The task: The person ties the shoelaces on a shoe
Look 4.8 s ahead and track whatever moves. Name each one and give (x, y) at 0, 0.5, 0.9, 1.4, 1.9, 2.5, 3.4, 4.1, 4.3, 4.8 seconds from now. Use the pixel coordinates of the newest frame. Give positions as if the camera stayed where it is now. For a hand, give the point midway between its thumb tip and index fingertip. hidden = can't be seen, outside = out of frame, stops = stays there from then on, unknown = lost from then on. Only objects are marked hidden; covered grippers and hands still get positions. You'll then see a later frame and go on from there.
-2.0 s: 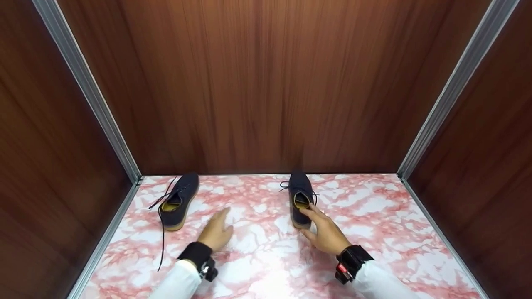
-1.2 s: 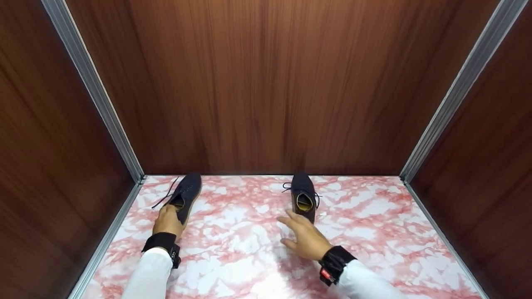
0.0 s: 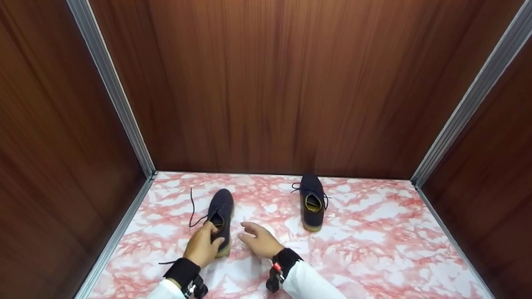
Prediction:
navy shoe with yellow insole: (220, 218) (245, 227) (251, 231) (266, 237) (280, 248) (288, 252) stops
dark shoelace: (205, 218) (229, 227) (235, 231) (248, 238) (262, 248) (269, 257) (272, 258) stops
left hand: (224, 233) (247, 246) (254, 253) (266, 253) (276, 264) (281, 273) (273, 254) stops
right hand: (244, 227) (254, 227) (259, 232) (277, 235) (293, 246) (301, 256) (303, 258) (296, 251) (291, 255) (289, 260)

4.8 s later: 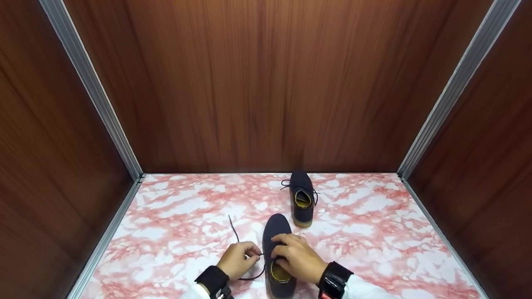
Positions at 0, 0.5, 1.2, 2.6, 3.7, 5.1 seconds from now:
dark shoelace: (264, 253) (269, 251) (276, 244) (279, 246) (282, 241) (287, 239)
left hand: (264, 253) (264, 253) (263, 256) (257, 236) (278, 224) (293, 223)
right hand: (280, 256) (283, 253) (295, 233) (325, 254) (324, 242) (325, 232)

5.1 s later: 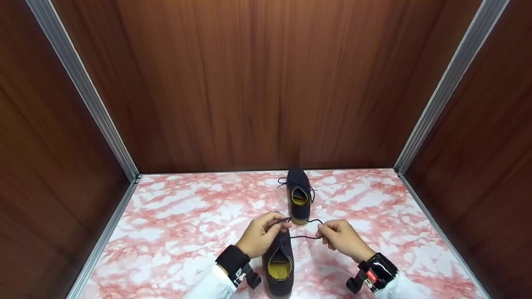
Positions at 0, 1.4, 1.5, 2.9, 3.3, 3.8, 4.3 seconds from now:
dark shoelace: (283, 237) (292, 229) (293, 229) (285, 236) stops
left hand: (289, 220) (289, 218) (289, 219) (289, 234) stops
right hand: (322, 229) (312, 204) (310, 203) (291, 201) (317, 208) (308, 245) (303, 252)

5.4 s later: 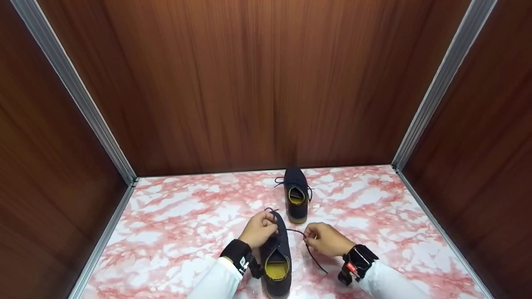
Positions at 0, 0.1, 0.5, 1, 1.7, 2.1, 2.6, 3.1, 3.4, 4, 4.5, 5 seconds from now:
dark shoelace: (281, 231) (281, 230) (280, 229) (279, 232) (280, 225) (279, 225) (275, 237) (273, 238) (273, 237) (273, 235) (271, 234) (269, 234)
left hand: (281, 220) (280, 215) (278, 226) (274, 232) (276, 227) (276, 226) (275, 228) (273, 233) stops
right hand: (310, 238) (310, 238) (312, 236) (311, 230) (301, 215) (296, 215) (290, 242) (285, 242) (289, 236) (287, 223) (282, 227) (279, 230)

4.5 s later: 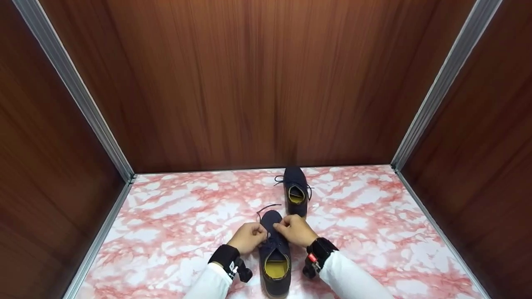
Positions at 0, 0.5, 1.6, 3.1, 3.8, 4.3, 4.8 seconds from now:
left hand: (271, 234) (272, 235) (271, 236) (270, 236) (270, 233) (272, 218) (267, 212)
right hand: (282, 226) (279, 229) (282, 233) (281, 235) (295, 208) (302, 201) (310, 196)

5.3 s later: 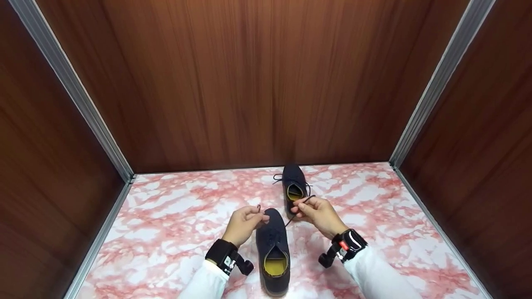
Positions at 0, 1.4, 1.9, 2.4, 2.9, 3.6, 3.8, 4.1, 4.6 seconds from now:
left hand: (268, 212) (260, 219) (258, 223) (259, 224) (261, 229) (262, 234) stops
right hand: (299, 203) (317, 209) (318, 215) (313, 217) (314, 218) (307, 209) (303, 207) (300, 203) (294, 194)

